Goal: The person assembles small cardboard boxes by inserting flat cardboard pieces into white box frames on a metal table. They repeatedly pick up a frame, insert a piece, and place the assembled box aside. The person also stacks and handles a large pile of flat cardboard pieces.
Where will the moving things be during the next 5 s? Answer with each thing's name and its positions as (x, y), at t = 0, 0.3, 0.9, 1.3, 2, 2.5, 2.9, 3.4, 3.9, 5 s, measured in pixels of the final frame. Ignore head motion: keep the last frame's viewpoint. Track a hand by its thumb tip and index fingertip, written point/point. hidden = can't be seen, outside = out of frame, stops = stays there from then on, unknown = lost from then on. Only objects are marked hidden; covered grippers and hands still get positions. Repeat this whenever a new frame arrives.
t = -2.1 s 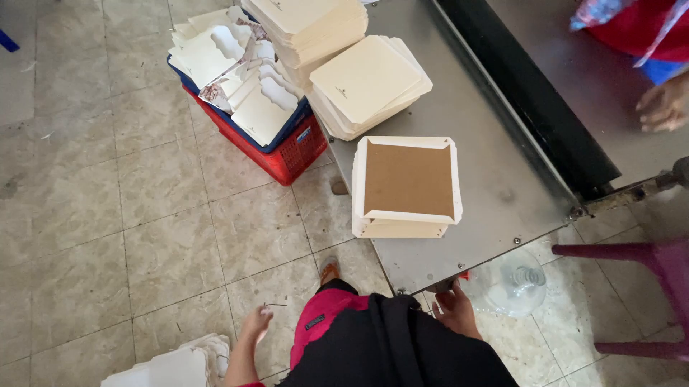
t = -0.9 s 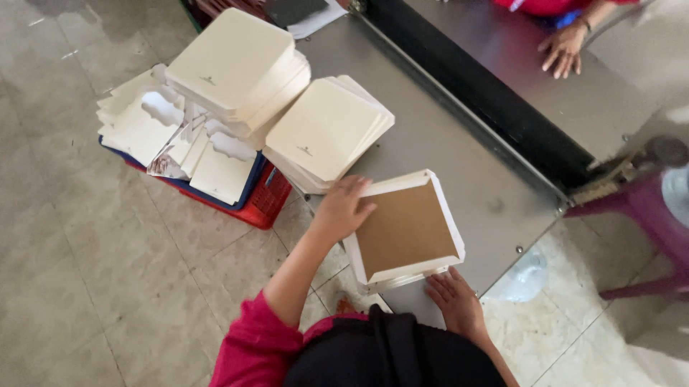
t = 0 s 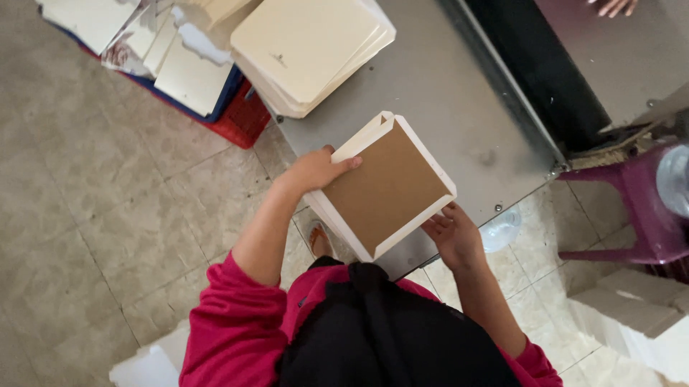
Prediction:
white-edged cardboard panel: (382, 188) (382, 185) (366, 176) (366, 176) (366, 176) (408, 155) (491, 89) (510, 70) (512, 48) outside
white-edged cardboard panel: hidden hidden hidden hidden hidden hidden (386, 183) (386, 183) (386, 183) (508, 33)
left hand: (365, 161)/(336, 163) (355, 161)/(340, 147) (382, 124)/(373, 102) (375, 124)/(363, 114) (372, 122)/(359, 116) (419, 92)/(411, 88) (372, 127)/(358, 135) (369, 117)/(359, 129) (383, 136)/(367, 117) (358, 147)/(349, 130)
right hand: (444, 207)/(441, 197) (443, 216)/(440, 203) (548, 134)/(557, 121) (376, 155)/(370, 156) (386, 141)/(375, 141) (440, 160)/(425, 149) (530, 91)/(523, 71) (568, 57)/(579, 60) (551, 56)/(553, 8) (547, 13)/outside

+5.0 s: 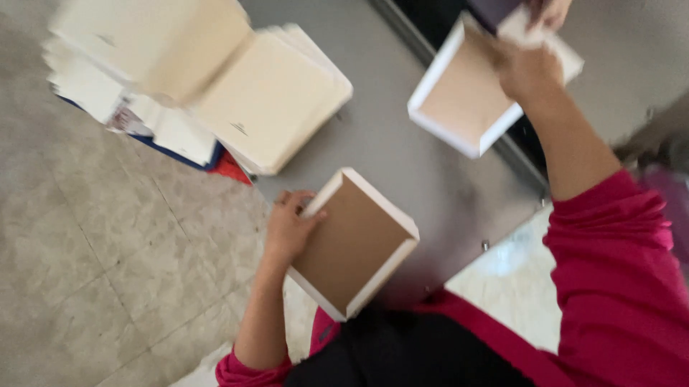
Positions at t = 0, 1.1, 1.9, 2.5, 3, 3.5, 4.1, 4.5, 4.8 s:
white-edged cardboard panel: (472, 86) (545, 84) hidden hidden hidden hidden hidden hidden hidden
white-edged cardboard panel: (348, 242) (474, 124) (484, 117) (484, 117) hidden hidden hidden hidden hidden
white-edged cardboard panel: hidden (355, 246) (386, 220) (437, 130) (482, 116) (482, 116) hidden hidden hidden
white-edged cardboard panel: hidden hidden hidden (360, 223) (400, 232) (488, 108) (527, 62) stops
white-edged cardboard panel: hidden hidden hidden hidden hidden (347, 240) (365, 240) (481, 109) (438, 146)
white-edged cardboard panel: hidden hidden hidden hidden hidden hidden hidden (349, 245) (340, 233)
left hand: (323, 214)/(315, 197) (342, 216)/(321, 191) (340, 189)/(339, 175) (329, 197)/(316, 187) (347, 188)/(346, 175) (326, 202)/(318, 197) (337, 195)/(336, 183) (328, 211)/(317, 197) (319, 197)/(313, 189)
right hand: (505, 67)/(492, 41) (506, 113)/(513, 100) (386, 212)/(366, 190) (444, 157)/(437, 132) (403, 202)/(381, 174) (515, 105)/(505, 79) (384, 215)/(369, 180) (522, 86)/(521, 63) (441, 170)/(423, 152)

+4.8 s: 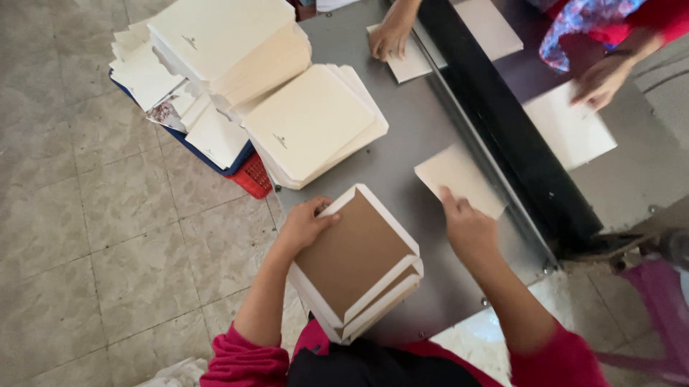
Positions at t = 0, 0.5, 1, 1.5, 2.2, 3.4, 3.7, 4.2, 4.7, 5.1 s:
white-edged cardboard panel: (461, 185) (488, 169) (488, 169) hidden hidden hidden hidden hidden hidden hidden
white-edged cardboard panel: (353, 253) (393, 255) (488, 151) (478, 162) (478, 162) hidden hidden hidden hidden hidden
white-edged cardboard panel: hidden hidden (349, 251) (370, 244) (451, 179) (607, 117) hidden hidden hidden hidden
white-edged cardboard panel: hidden hidden hidden hidden (359, 264) (374, 250) (402, 236) (513, 142) (482, 158) (522, 153)
white-edged cardboard panel: hidden hidden hidden hidden hidden hidden hidden (361, 260) (350, 249) (382, 240)
left hand: (340, 215)/(333, 207) (373, 212)/(376, 199) (332, 214)/(328, 212) (340, 210)/(341, 202) (346, 221)/(340, 215) (347, 198)/(347, 200) (360, 190)/(365, 194) (356, 214)/(343, 208) (339, 201)/(333, 201) (364, 192)/(366, 187)
right hand: (458, 209)/(443, 190) (408, 248)/(393, 223) (513, 155)/(518, 170) (403, 216)/(402, 197) (447, 212)/(438, 190) (366, 118)/(370, 51) (406, 227)/(395, 204) (546, 132)/(548, 116) (463, 179)/(470, 160) (421, 228)/(415, 204)

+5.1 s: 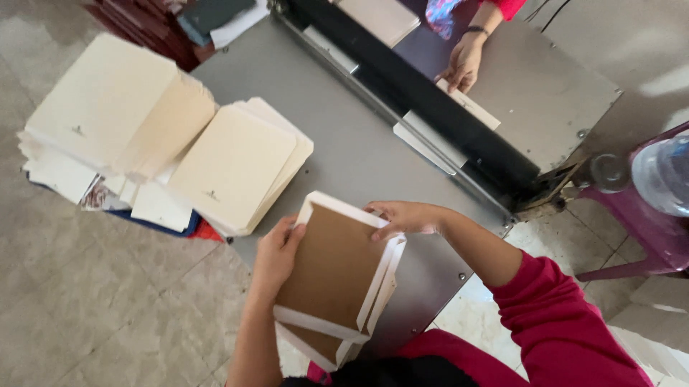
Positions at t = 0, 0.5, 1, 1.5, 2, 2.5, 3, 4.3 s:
white-edged cardboard panel: (336, 266) (347, 250) (421, 126) (414, 117) (411, 138) stops
left hand: (300, 226)/(303, 219) (304, 216)/(308, 208) (340, 237)/(320, 210) (338, 234)/(317, 211) (338, 236)/(312, 212) (332, 233)/(313, 214) (330, 236)/(314, 214) (326, 235)/(309, 215)
right hand: (369, 240)/(360, 216) (368, 238)/(342, 221) (444, 112)/(450, 102) (456, 105)/(453, 95) (424, 136)/(431, 118) (425, 139)/(432, 123) (427, 138)/(435, 118) (428, 132)/(439, 119)

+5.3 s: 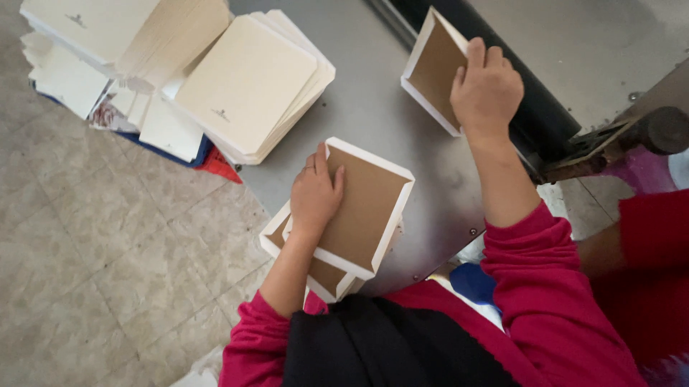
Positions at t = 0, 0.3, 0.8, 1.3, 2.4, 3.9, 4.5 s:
white-edged cardboard panel: (441, 73) (440, 77) (440, 78) (441, 78) (471, 41) (432, 90) (506, 37)
white-edged cardboard panel: (353, 207) (353, 207) (353, 207) (353, 207) (353, 207) (353, 207) (405, 153)
right hand: (464, 69)/(477, 47) (465, 68)/(476, 53) (464, 68)/(477, 53) (463, 70)/(476, 51) (514, 9)/(540, 2) (425, 119)/(420, 100) (416, 138)/(416, 116)

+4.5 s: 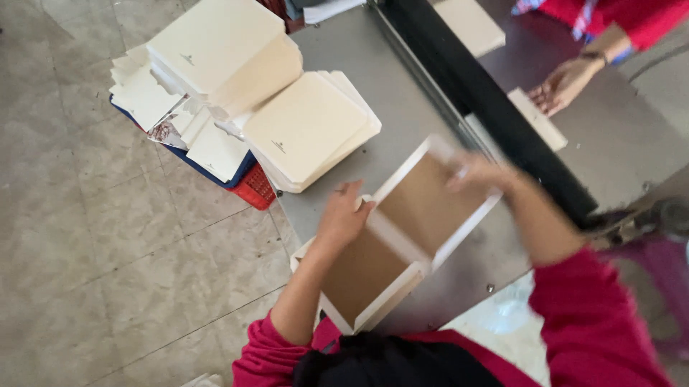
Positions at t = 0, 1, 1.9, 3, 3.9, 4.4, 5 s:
white-edged cardboard panel: (433, 202) (496, 152) hidden hidden hidden hidden hidden
white-edged cardboard panel: (361, 269) (418, 216) (487, 154) hidden hidden hidden hidden
white-edged cardboard panel: hidden (361, 275) (390, 238) (480, 155) (480, 155) hidden hidden
white-edged cardboard panel: hidden hidden hidden (365, 234) (443, 166) (475, 149) (475, 149)
white-edged cardboard panel: hidden hidden hidden hidden (356, 248) (374, 241) (468, 158)
left hand: (370, 201)/(361, 183) (371, 191)/(370, 177) (369, 194)/(369, 187) (339, 204)/(341, 197) (336, 215)/(330, 209) (349, 208)/(349, 194) (342, 218)/(335, 211)
right hand: (445, 191)/(446, 172) (421, 199)/(427, 171) (409, 230)/(389, 204) (411, 177)/(414, 168) (442, 195)/(434, 175) (393, 239)/(376, 211) (495, 174)/(491, 145)

